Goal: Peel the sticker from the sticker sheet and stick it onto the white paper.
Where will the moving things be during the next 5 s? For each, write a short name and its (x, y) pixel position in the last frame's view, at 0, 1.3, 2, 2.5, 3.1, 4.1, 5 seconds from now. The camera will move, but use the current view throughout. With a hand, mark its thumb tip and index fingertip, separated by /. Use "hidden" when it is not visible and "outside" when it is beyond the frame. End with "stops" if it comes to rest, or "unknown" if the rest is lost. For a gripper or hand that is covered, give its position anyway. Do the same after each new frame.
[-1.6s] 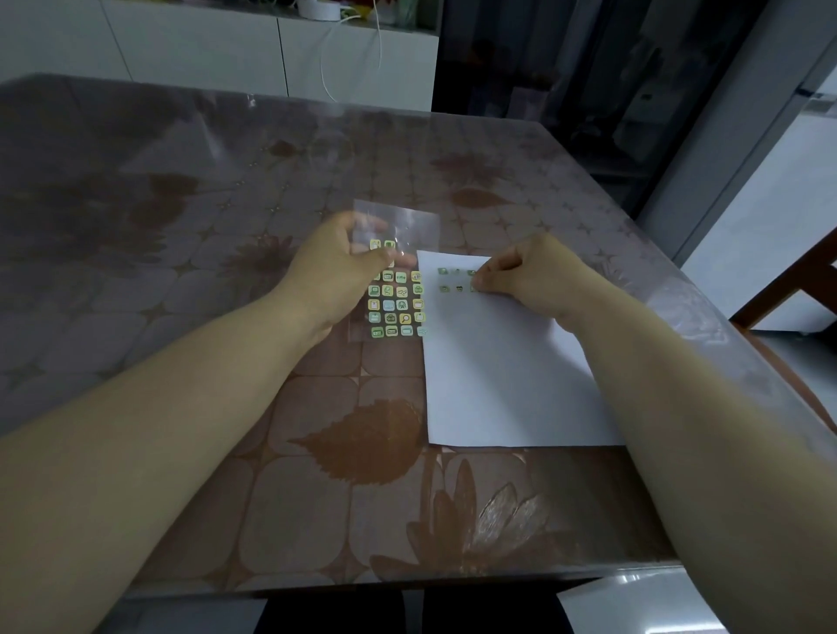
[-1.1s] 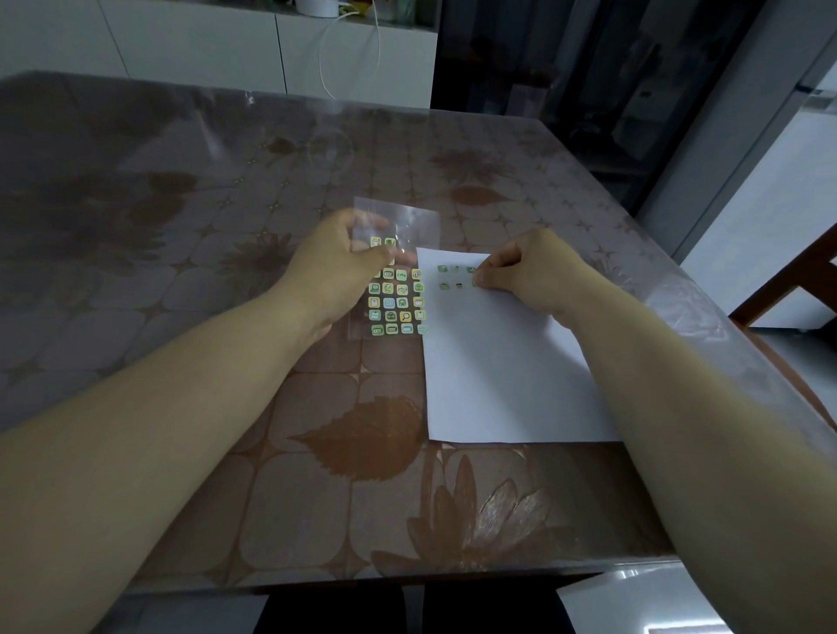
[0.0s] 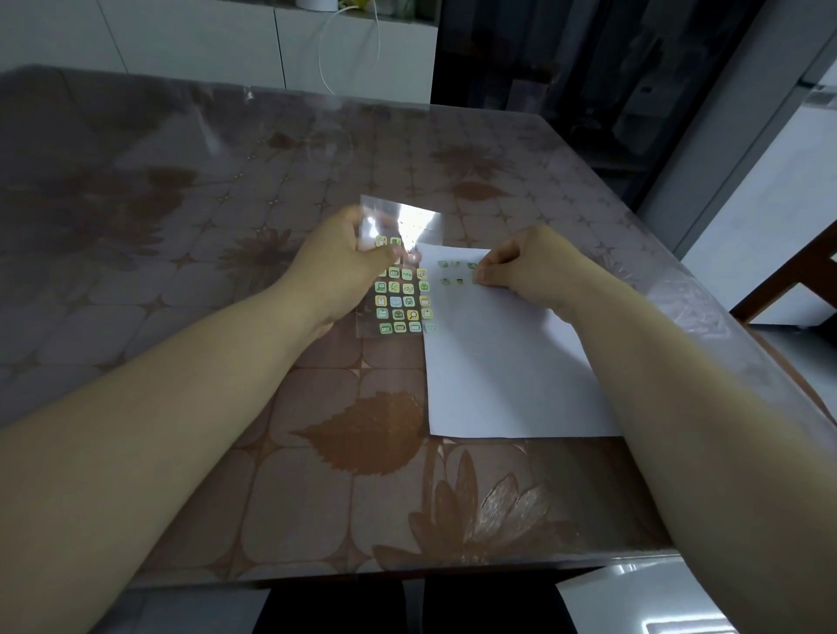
clear sticker sheet: (399, 269) (445, 266) (444, 247) (423, 236) (401, 238) (401, 239) (436, 252)
small square sticker: (395, 241) (440, 226) (444, 212) (492, 197) (493, 277) (491, 281) hidden
small square sticker: (381, 241) (426, 226) (431, 211) hidden hidden hidden (421, 218)
left hand: (401, 246)/(404, 228) (447, 250)/(451, 222) (438, 226)/(457, 219) (403, 202)/(422, 208) (383, 206)/(403, 210) (383, 207)/(403, 210) (437, 234)/(440, 211)
right hand: (473, 272)/(474, 276) (449, 222)/(445, 208) (449, 211)/(448, 193) (488, 198)/(489, 199) (490, 268)/(490, 266) (490, 275)/(500, 262) (439, 227)/(439, 212)

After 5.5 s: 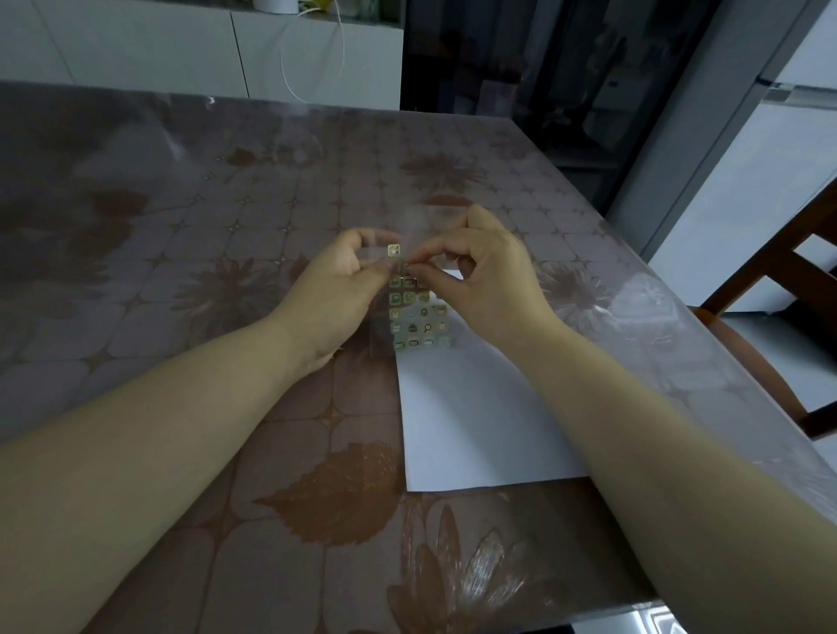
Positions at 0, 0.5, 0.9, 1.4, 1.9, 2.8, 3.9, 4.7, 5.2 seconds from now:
clear sticker sheet: (411, 284) (376, 265) (377, 266) (381, 266) (389, 269) (424, 286) (420, 286) (383, 265) (385, 266)
small square sticker: (407, 265) (492, 293) (486, 300) stops
small square sticker: (394, 250) (351, 236) (354, 236) (357, 238) (367, 240) (403, 251) (442, 238) (504, 298) (504, 300)
small square sticker: hidden hidden hidden hidden hidden (404, 267) (400, 270) (362, 252) (364, 252)
left hand: (396, 255)/(407, 240) (352, 241)/(365, 233) (353, 240)/(366, 234) (355, 241)/(370, 239) (369, 245)/(382, 242) (410, 276)/(424, 255) (391, 256)/(416, 262) (347, 237)/(375, 241) (348, 237)/(376, 240)
right hand: (409, 266)/(408, 257) (493, 292)/(494, 293) (479, 296)/(484, 294) (482, 296)/(493, 284) (482, 277)/(484, 270) (414, 257)/(409, 229) (442, 240)/(445, 234) (498, 298)/(502, 299) (499, 299)/(508, 292)

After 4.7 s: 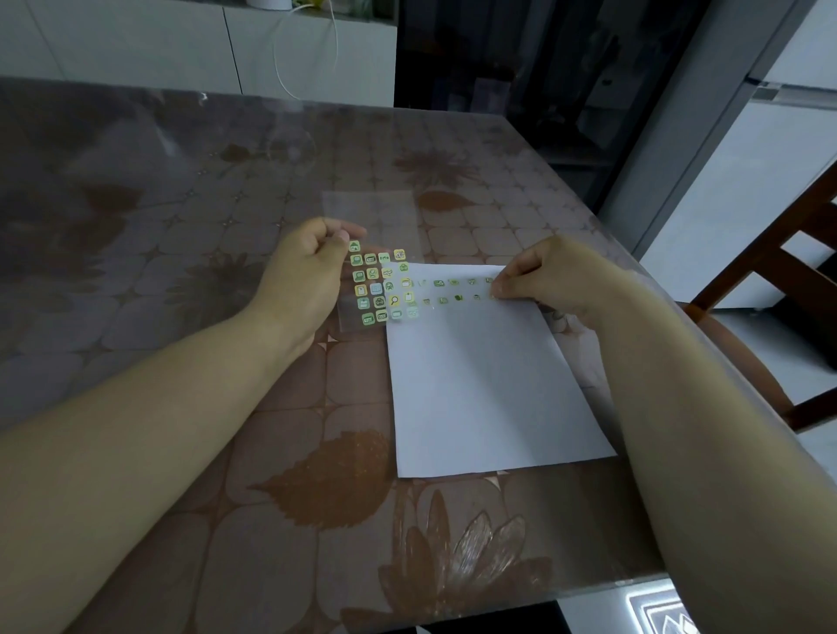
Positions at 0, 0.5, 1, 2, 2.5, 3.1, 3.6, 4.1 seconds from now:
clear sticker sheet: (375, 259) (377, 259) (403, 268) (414, 269) (414, 270) (402, 260) (328, 265) (337, 286)
small square sticker: (354, 246) (356, 246) (382, 251) (398, 247) (401, 247) (421, 243) (417, 313) (416, 319)
small square sticker: hidden hidden hidden hidden hidden hidden (303, 265) (312, 284)
small square sticker: hidden hidden hidden hidden hidden hidden (318, 266) (330, 285)
small square sticker: hidden hidden hidden hidden hidden hidden (334, 266) (346, 286)
small square sticker: hidden hidden hidden hidden hidden hidden (350, 266) (363, 287)
small square sticker: hidden hidden hidden hidden hidden hidden (352, 278) (364, 300)
left hand: (340, 231)/(367, 234) (340, 231)/(368, 234) (402, 267)/(397, 238) (399, 258)/(402, 243) (402, 257)/(399, 241) (379, 253)/(386, 242) (298, 262)/(305, 246) (309, 280)/(319, 267)
right hand: (489, 291)/(493, 292) (490, 292)/(498, 285) (410, 255)/(406, 244) (400, 248)/(400, 230) (401, 248)/(403, 234) (419, 243)/(422, 246) (413, 310)/(418, 307) (412, 316)/(415, 314)

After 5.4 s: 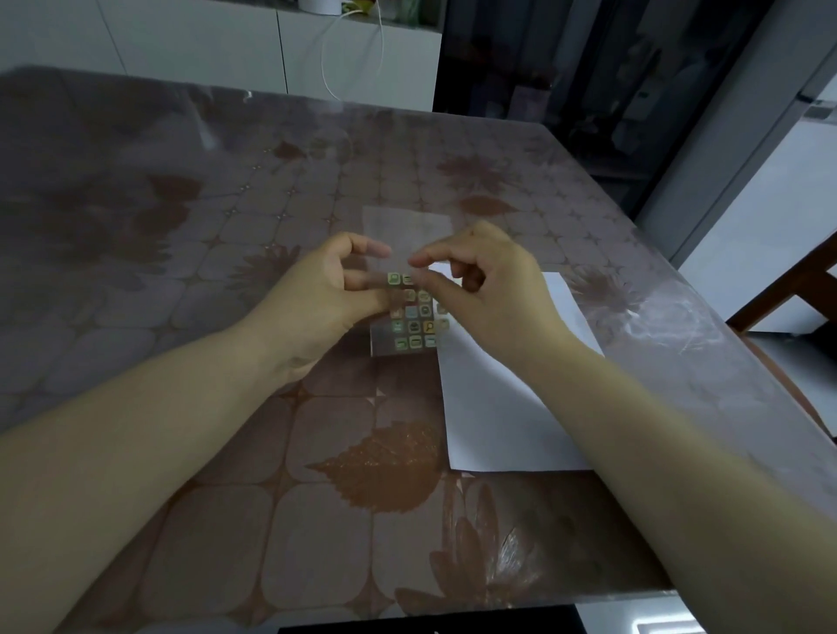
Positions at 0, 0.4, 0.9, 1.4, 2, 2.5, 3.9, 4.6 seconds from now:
clear sticker sheet: (409, 282) (418, 297) (392, 278) (391, 279) (394, 280) stops
small square sticker: (394, 278) (404, 285) (486, 284) (479, 319) stops
small square sticker: hidden hidden (387, 277) (386, 278) (389, 279) (394, 279) (499, 315) (496, 319)
left hand: (414, 296)/(398, 251) (399, 288)/(397, 244) (357, 262)/(374, 255) (356, 262)/(373, 255) (362, 263)/(379, 256) (386, 281)/(383, 260) (377, 272)/(382, 256) (379, 271)/(384, 255)
right hand: (414, 270)/(409, 258) (407, 284)/(402, 273) (483, 279)/(485, 284) (473, 314)/(476, 310) (473, 319)/(483, 309) (455, 262)/(457, 263) (495, 310)/(495, 310) (492, 318)/(496, 311)

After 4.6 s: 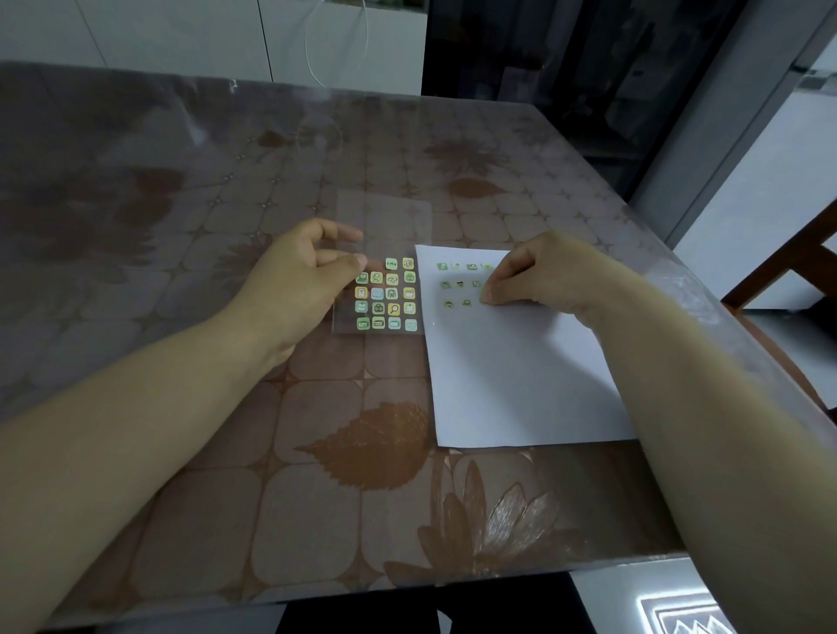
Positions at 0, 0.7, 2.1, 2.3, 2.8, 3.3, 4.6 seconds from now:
small square sticker: (391, 263) (398, 263) (502, 297) (500, 297) stops
small square sticker: (408, 263) hidden (407, 270) (408, 269) (408, 271) (415, 262) (529, 285)
left hand: (363, 255)/(367, 238) (391, 281)/(387, 252) (380, 272)/(377, 249) (380, 273)/(377, 252) (380, 273)/(377, 250) (389, 278)/(387, 254) (380, 259)/(382, 245)
right hand: (480, 299)/(483, 291) (409, 257)/(410, 247) (499, 299)/(498, 294) (498, 299)/(496, 293) (494, 304)/(504, 282) (437, 242)/(438, 238) (518, 290)/(525, 291)

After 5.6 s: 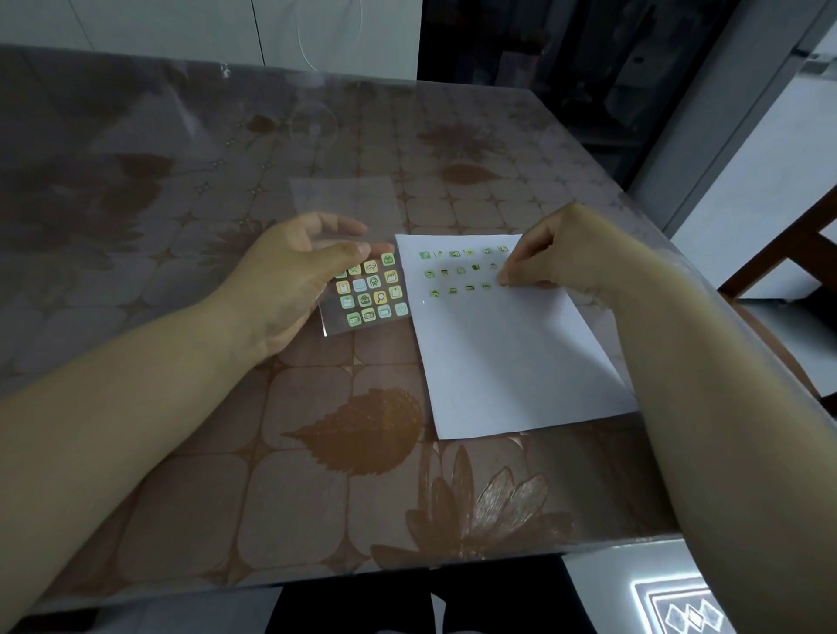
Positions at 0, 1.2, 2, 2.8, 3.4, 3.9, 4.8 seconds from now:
clear sticker sheet: (356, 252) (373, 263) (369, 242) (355, 246) (357, 248) (357, 233) (388, 236)
small square sticker: (387, 259) (405, 267) (402, 250) (508, 276) (507, 280) hidden hidden
left hand: (368, 248)/(368, 230) (393, 277)/(405, 241) (386, 252)/(395, 220) (377, 256)/(376, 225) (377, 260)/(379, 231) (372, 265)/(383, 239) (387, 253)/(406, 237)
right hand: (494, 280)/(500, 277) (407, 254)/(408, 239) (406, 249)/(399, 235) (502, 271)/(503, 270) (502, 282)/(511, 267) (472, 282)/(462, 242) (396, 240)/(393, 230)

